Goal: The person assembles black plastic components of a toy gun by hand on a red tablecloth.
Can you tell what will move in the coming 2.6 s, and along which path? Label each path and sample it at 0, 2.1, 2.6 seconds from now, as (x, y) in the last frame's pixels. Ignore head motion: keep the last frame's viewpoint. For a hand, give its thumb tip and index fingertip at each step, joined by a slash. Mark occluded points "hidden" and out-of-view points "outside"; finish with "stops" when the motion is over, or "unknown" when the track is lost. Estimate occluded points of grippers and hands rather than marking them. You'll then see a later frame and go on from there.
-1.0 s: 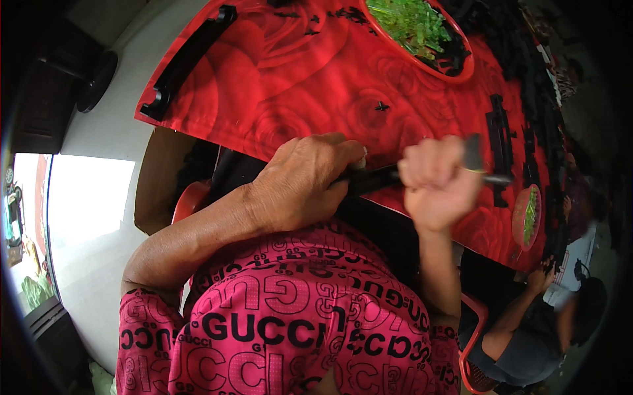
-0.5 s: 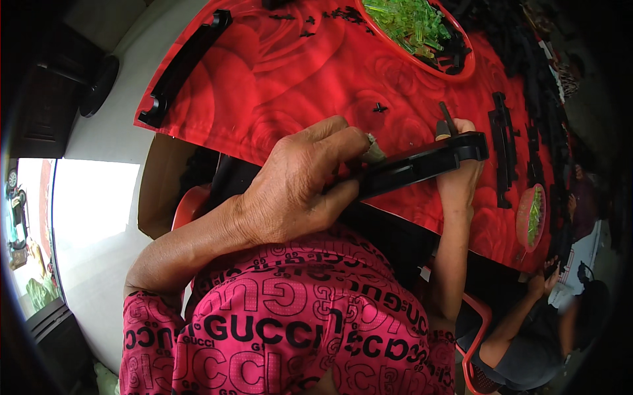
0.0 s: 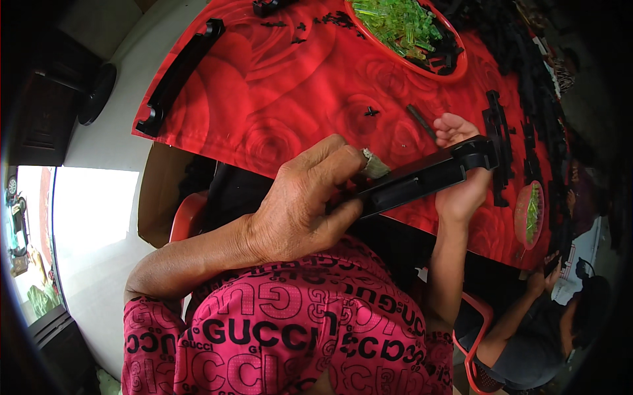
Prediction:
left hand: (347, 200)/(370, 174) (366, 242)/(421, 211) (366, 242)/(423, 211)
right hand: (478, 139)/(446, 116) (482, 150)/(421, 169) (476, 144)/(416, 172)

